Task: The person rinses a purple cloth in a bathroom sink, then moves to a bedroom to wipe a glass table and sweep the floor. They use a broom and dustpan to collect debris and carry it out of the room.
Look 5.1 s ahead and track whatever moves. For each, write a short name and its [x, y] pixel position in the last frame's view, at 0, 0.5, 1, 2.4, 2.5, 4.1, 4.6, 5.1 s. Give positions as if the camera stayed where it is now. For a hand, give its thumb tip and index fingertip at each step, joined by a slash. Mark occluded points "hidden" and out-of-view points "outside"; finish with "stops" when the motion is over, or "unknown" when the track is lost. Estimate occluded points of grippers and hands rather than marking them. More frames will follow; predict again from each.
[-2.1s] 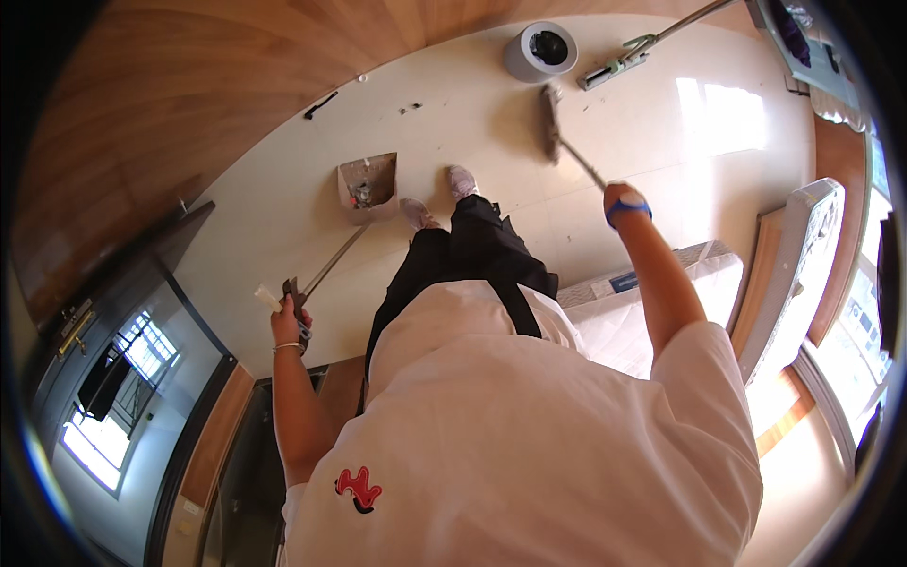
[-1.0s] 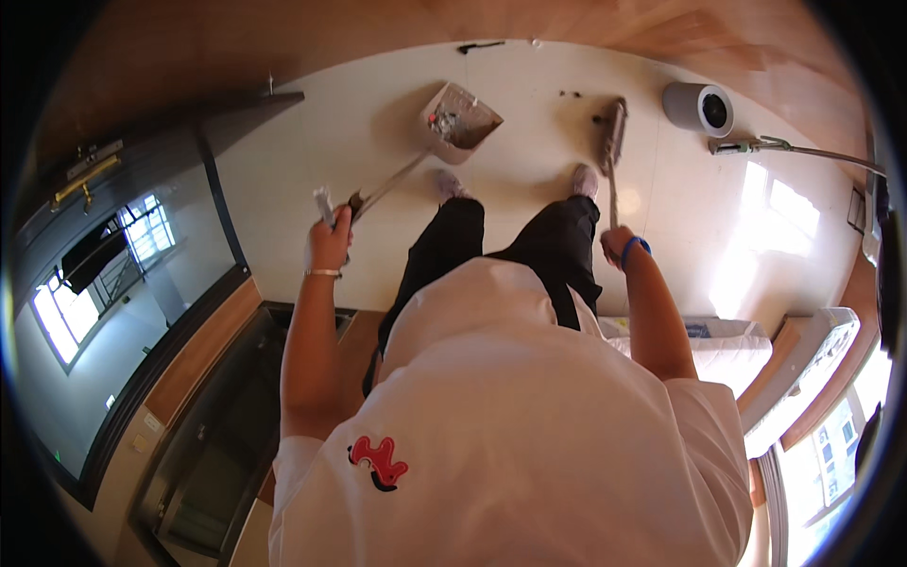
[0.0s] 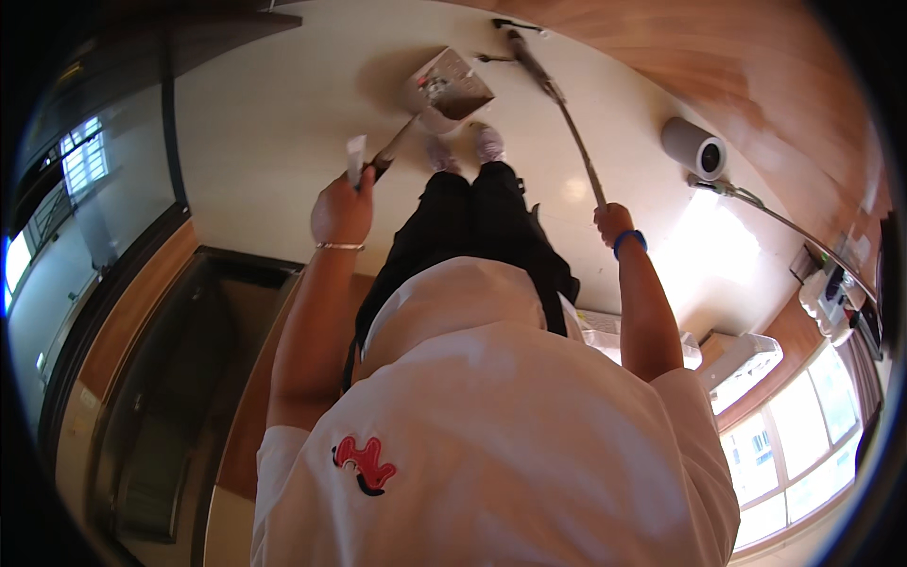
broom with metal handle: [570, 122] [546, 118] [570, 124] [427, 197] [436, 201] [524, 191] [566, 272] [476, 232]
long-handled dustpan: [445, 91] [445, 94] [436, 100] [409, 142] [412, 142] [454, 174] [442, 185] [419, 198]
small flattened tube: [356, 159] [357, 166] [364, 162] [242, 141] [243, 142] [276, 252] [290, 226] [311, 194]
left hand: [367, 172]/[358, 182] [375, 172]/[365, 184] [377, 170]/[365, 182] [262, 159]/[261, 155] [262, 160]/[261, 156] [303, 251]/[298, 256] [311, 232]/[308, 227] [321, 213]/[311, 207]
right hand: [594, 208]/[595, 216] [590, 198]/[594, 195] [601, 203]/[605, 202] [410, 262]/[405, 263] [416, 268]/[412, 270] [489, 278]/[497, 269] [532, 325]/[530, 329] [457, 303]/[456, 307]

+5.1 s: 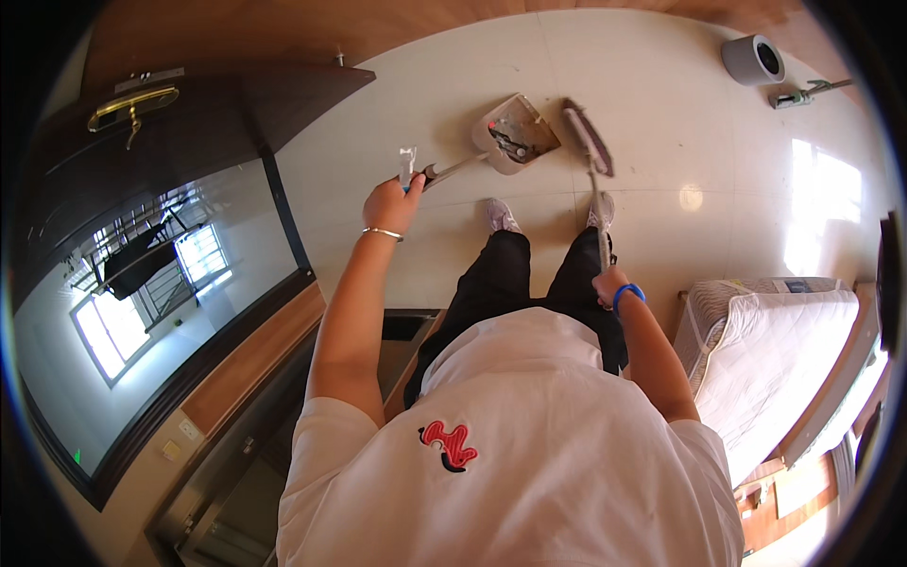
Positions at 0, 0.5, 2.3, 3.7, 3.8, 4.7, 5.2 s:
broom with metal handle: [595, 191] [626, 184] [871, 292] hidden hidden hidden hidden
long-handled dustpan: [513, 136] [517, 137] hidden [562, 120] stops
small flattened tube: [407, 166] [400, 165] [823, 88] hidden hidden hidden hidden
left hand: [419, 179]/[410, 184] [413, 172]/[399, 177] [822, 104]/[815, 106] unknown
right hand: [599, 281]/[600, 286] [628, 269]/[629, 277] [861, 302]/[859, 310] unknown

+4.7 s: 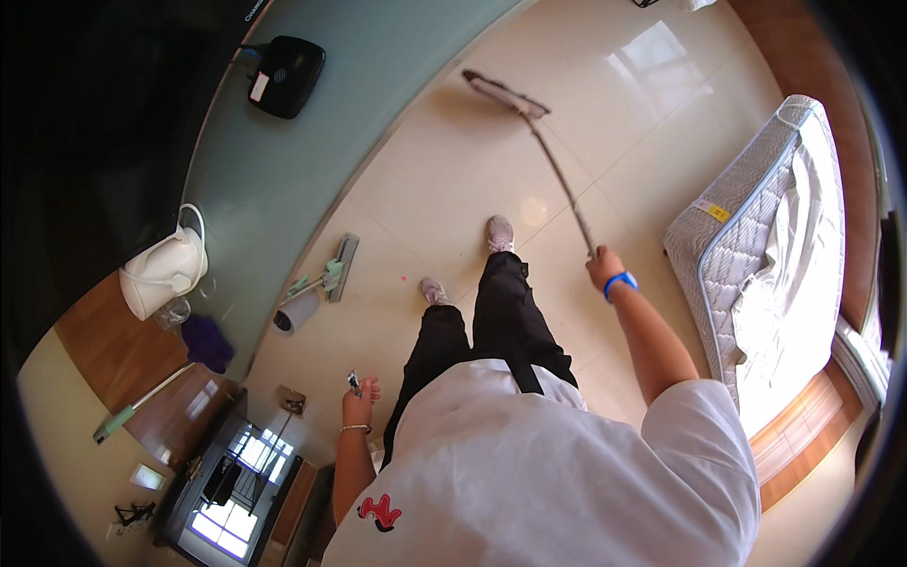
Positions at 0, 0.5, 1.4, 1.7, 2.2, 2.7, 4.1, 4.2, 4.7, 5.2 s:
broom with metal handle: [553, 162] [554, 142] [608, 176] [504, 262] [514, 315] [451, 349] [382, 324] [376, 308] [346, 320] [356, 383]
green sponge mop with metal handle: [300, 292] [300, 292] [300, 292] [300, 292] [300, 292] [300, 292] [249, 311] [241, 353] [280, 473] [312, 497]
small flattened tube: [353, 381] [360, 398] [357, 402] [347, 403] [329, 442] [357, 456] [222, 432] [212, 429] [257, 510] [293, 524]
left hand: [368, 379]/[377, 379] [372, 393]/[380, 396] [367, 399]/[374, 398] [356, 401]/[363, 398] [340, 442]/[348, 442] [364, 454]/[371, 452] [190, 385]/[190, 368] [210, 426]/[212, 409] [252, 523]/[248, 509] [288, 536]/[291, 525]
right hand: [592, 257]/[596, 256] [579, 229]/[586, 224] [614, 244]/[616, 252] [533, 333]/[538, 335] [532, 381]/[535, 378] [479, 404]/[483, 394] [414, 375]/[416, 370] [411, 356]/[413, 351] [397, 365]/[400, 359] [397, 418]/[397, 418]

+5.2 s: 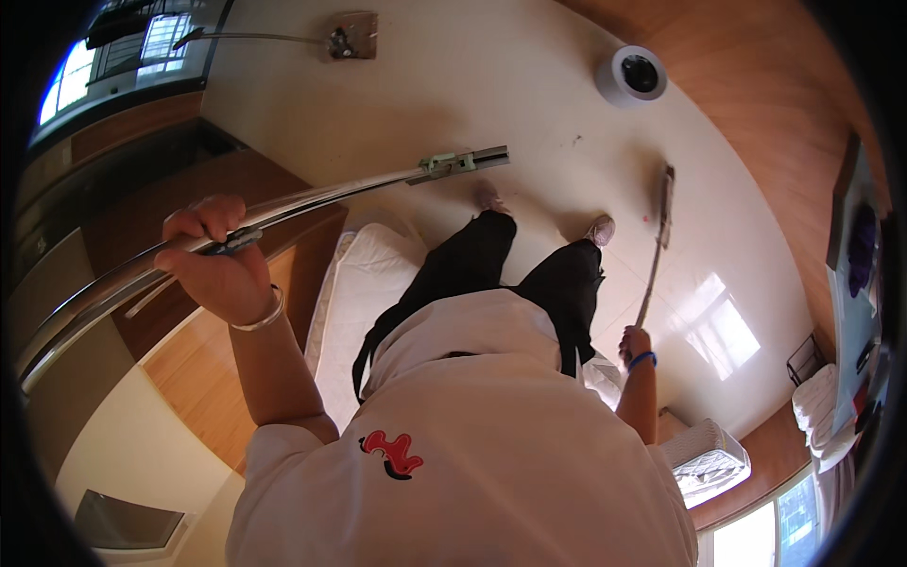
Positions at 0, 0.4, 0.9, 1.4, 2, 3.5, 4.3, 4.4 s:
broom with metal handle: [658, 255] [540, 166] [464, 77] [335, 95] [392, 73] [318, 76] [235, 120] [241, 100]
green sponge mop with metal handle: [305, 203] [214, 228] [250, 226] [268, 254] [287, 265] [159, 229] [137, 201] [138, 195]
small flattened tube: [227, 245] [177, 268] [234, 251] [247, 292] [267, 315] [148, 256] [123, 248] [127, 237]
left hand: [154, 274]/[204, 234] [142, 265]/[162, 265] [207, 245]/[222, 247] [231, 292]/[241, 298] [254, 316]/[259, 315] [136, 260]/[145, 252] [103, 263]/[114, 252] [109, 249]/[121, 241]
right hand: [626, 326]/[628, 326] [548, 227]/[548, 231] [534, 153]/[553, 161] [391, 85]/[407, 77] [459, 41]/[482, 34] [376, 69]/[394, 65] [261, 104]/[269, 103] [259, 92]/[272, 88]

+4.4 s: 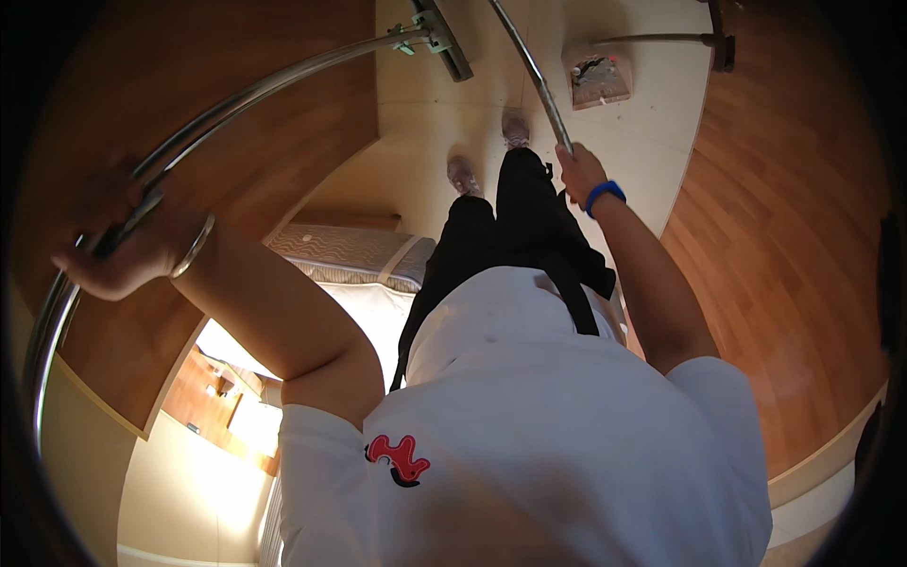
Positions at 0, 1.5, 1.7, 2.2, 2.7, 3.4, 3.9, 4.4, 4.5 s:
broom with metal handle: [527, 60] [494, 145] [524, 125] [490, 55] [554, 99] [486, 287] [525, 213] [506, 146] [498, 147]
green sponge mop with metal handle: [234, 105] [213, 30] [200, 38] [416, 67] stops
small flattened tube: [130, 221] hidden hidden [160, 113] [278, 24] outside outside [717, 7] [718, 4]
left hand: [59, 259]/[104, 225] [98, 44]/[114, 31] [99, 48]/[117, 34] [168, 74]/[176, 62] [317, 10]/[329, 3] outside [681, 9]/[706, 24] [718, 22]/[724, 30] [719, 19]/[725, 27]
right hand: [556, 146]/[561, 163] [564, 200]/[579, 204] [594, 177]/[609, 182] [560, 115]/[565, 117] [589, 187]/[594, 192] [421, 322]/[415, 325] [461, 196]/[451, 196] [428, 113]/[422, 114] [426, 112]/[419, 114]

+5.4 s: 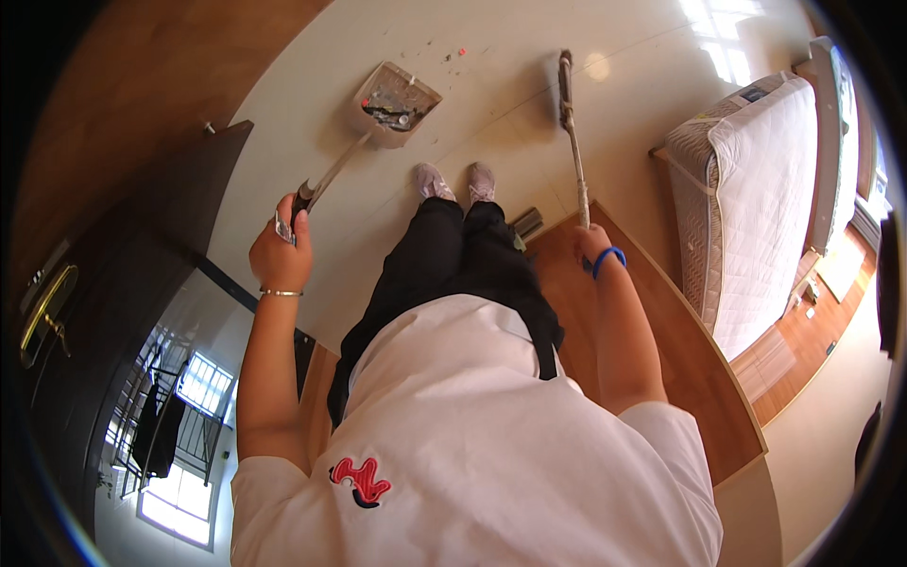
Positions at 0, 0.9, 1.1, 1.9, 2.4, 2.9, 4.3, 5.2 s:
broom with metal handle: [575, 149] [654, 77] [634, 54] outside [458, 62] [492, 104] [413, 197] [406, 132]
long-handled dustpan: [393, 106] [394, 104] [393, 103] [391, 108] [365, 166] [356, 178] [357, 178] [359, 185]
small flattened tube: [283, 227] [273, 242] [265, 251] [261, 290] [282, 372] [285, 351] [276, 334] [291, 359]
left hand: [303, 212]/[294, 194] [296, 223]/[293, 219] [289, 233]/[289, 230] [290, 276]/[292, 275] [296, 350]/[297, 345] [297, 338]/[295, 333] [286, 323]/[286, 320] [298, 347]/[298, 344]
right hand: [569, 226]/[571, 232] [649, 128]/[648, 135] [624, 103]/[627, 113] [614, 43]/[619, 47] [552, 130]/[551, 118] [565, 185]/[569, 189] [495, 251]/[495, 252] [507, 180]/[516, 180]

